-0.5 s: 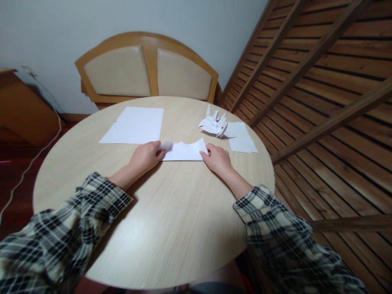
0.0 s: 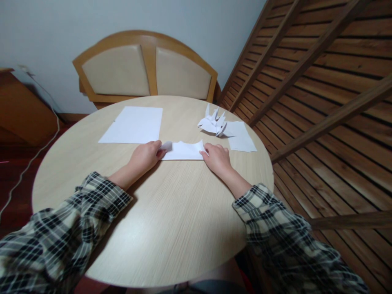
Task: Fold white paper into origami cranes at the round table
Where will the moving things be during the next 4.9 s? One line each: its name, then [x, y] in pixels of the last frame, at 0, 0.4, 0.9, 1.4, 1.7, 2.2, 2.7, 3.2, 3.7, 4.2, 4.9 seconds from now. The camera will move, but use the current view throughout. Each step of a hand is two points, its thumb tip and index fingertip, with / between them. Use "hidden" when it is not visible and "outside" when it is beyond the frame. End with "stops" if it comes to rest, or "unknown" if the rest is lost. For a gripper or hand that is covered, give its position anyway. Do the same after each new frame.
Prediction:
folded white paper: [181, 151] [180, 152] [178, 151] [178, 150] [179, 148] [181, 148] [180, 148] [181, 148] [180, 148] [181, 148] [194, 154]
left hand: [164, 150]/[159, 152] [161, 149]/[157, 149] [155, 145]/[153, 137] [185, 171]/[186, 161] [183, 171]/[184, 159] [183, 171]/[185, 160] [184, 171]/[183, 158] [167, 167]/[157, 154] [176, 170]/[175, 154] [179, 172]/[178, 158] [179, 165]/[186, 157]
right hand: [202, 151]/[204, 153] [202, 152]/[205, 154] [202, 152]/[204, 152] [202, 152]/[204, 152] [202, 152]/[204, 153] [191, 163]/[186, 155] [189, 167]/[185, 157] [190, 167]/[185, 159] [190, 167]/[185, 159] [199, 168]/[195, 160] [199, 148]/[203, 143]

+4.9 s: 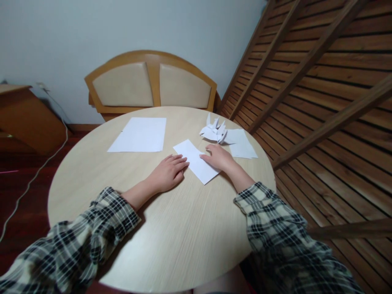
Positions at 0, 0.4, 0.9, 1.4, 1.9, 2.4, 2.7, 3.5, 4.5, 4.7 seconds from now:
folded white paper: [196, 161] [194, 158] [186, 159] [181, 145] [180, 141] [184, 146] [184, 145] [190, 146] [182, 165] [182, 170]
left hand: [182, 172]/[189, 164] [184, 167]/[183, 156] [176, 163]/[181, 160] [162, 153]/[166, 146] [162, 150]/[169, 147] [167, 152]/[173, 150] [166, 151]/[173, 151] [181, 163]/[181, 157] unknown
right hand: [201, 155]/[205, 150] [201, 154]/[205, 154] [197, 151]/[194, 149] [196, 150]/[193, 149] [198, 151]/[197, 149] [203, 146]/[200, 144] [205, 144]/[201, 145] [208, 141]/[206, 143] [193, 157]/[192, 156] [189, 161]/[189, 160]

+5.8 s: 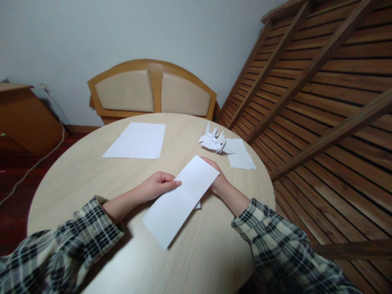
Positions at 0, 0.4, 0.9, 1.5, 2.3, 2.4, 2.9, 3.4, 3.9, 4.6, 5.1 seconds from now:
folded white paper: [181, 199] [179, 204] [180, 204] [180, 204] [182, 199] [183, 200] [184, 196] [189, 186] [196, 180] [203, 170] [183, 185]
left hand: [185, 184]/[175, 195] [184, 188]/[174, 197] [184, 187]/[170, 194] [183, 189]/[179, 193] [178, 182]/[176, 189] [179, 181]/[178, 188] [178, 181]/[176, 185] [175, 179]/[172, 184] [170, 175]/[168, 180] [161, 162]/[161, 166] [174, 174]/[174, 174]
right hand: [194, 166]/[196, 166] [200, 155]/[198, 162] [189, 168]/[186, 169] [178, 181]/[181, 182] [180, 179]/[182, 180] [180, 179]/[182, 180] [180, 175]/[184, 176] [187, 168]/[190, 170] [195, 161]/[197, 165] [203, 156]/[204, 160] [184, 168]/[187, 172]

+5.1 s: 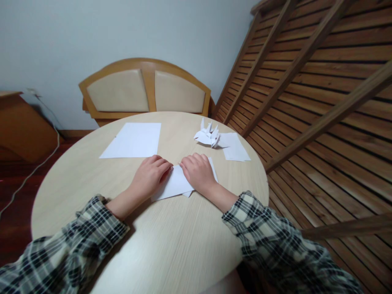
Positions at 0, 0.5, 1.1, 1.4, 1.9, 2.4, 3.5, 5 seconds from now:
folded white paper: [181, 180] [178, 184] [175, 186] [173, 186] [170, 181] [166, 179] [157, 182] [161, 184]
left hand: [171, 170]/[172, 170] [170, 169]/[168, 173] [167, 172]/[168, 174] [167, 171]/[169, 172] [164, 166]/[165, 168] [161, 164]/[165, 164] [168, 168]/[167, 170] [170, 170]/[170, 171]
right hand: [180, 164]/[183, 167] [179, 168]/[178, 170] [177, 170]/[175, 172] [178, 169]/[178, 172] [182, 167]/[182, 171] [184, 167]/[183, 170] [181, 171]/[181, 173] [177, 170]/[178, 172]

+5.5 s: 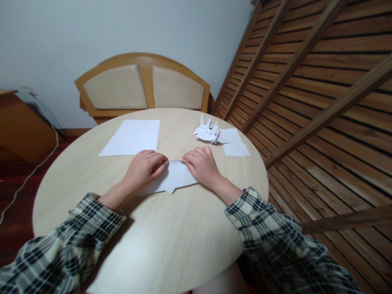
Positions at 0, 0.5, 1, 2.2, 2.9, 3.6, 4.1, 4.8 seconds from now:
folded white paper: [171, 176] [176, 169] [182, 159] [176, 170] [182, 157] [168, 180] [169, 183] [167, 179]
left hand: [166, 163]/[166, 165] [156, 158]/[156, 161] [142, 146]/[144, 146] [154, 159]/[154, 163] [138, 146]/[139, 145] [168, 165]/[166, 169] [170, 168]/[169, 172] [167, 166]/[168, 168]
right hand: [181, 160]/[183, 163] [190, 153]/[190, 156] [199, 148]/[198, 153] [191, 152]/[192, 156] [205, 144]/[202, 150] [180, 164]/[181, 165] [178, 167]/[177, 169] [184, 163]/[184, 166]

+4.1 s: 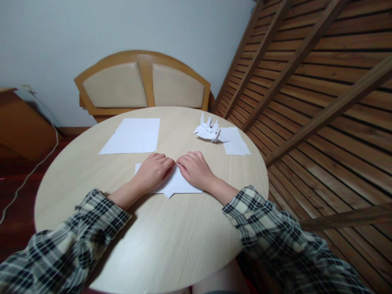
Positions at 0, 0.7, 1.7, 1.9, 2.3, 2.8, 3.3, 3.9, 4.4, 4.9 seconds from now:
folded white paper: [170, 180] [168, 177] [164, 171] [170, 170] [186, 159] [186, 159] [177, 152] [176, 154] [182, 159] [196, 181]
left hand: [171, 166]/[170, 170] [168, 164]/[169, 166] [162, 158]/[162, 161] [163, 158]/[162, 161] [153, 152]/[152, 158] [177, 173]/[179, 153] [159, 154]/[159, 159] [156, 151]/[155, 142] [178, 176]/[172, 161] [183, 200]/[182, 174]
right hand: [179, 166]/[178, 167] [185, 162]/[184, 165] [185, 155]/[185, 156] [190, 150]/[191, 156] [209, 139]/[210, 146] [203, 143]/[203, 150] [203, 138]/[197, 145] [193, 152]/[198, 153] [194, 159]/[193, 160] [199, 168]/[194, 159]

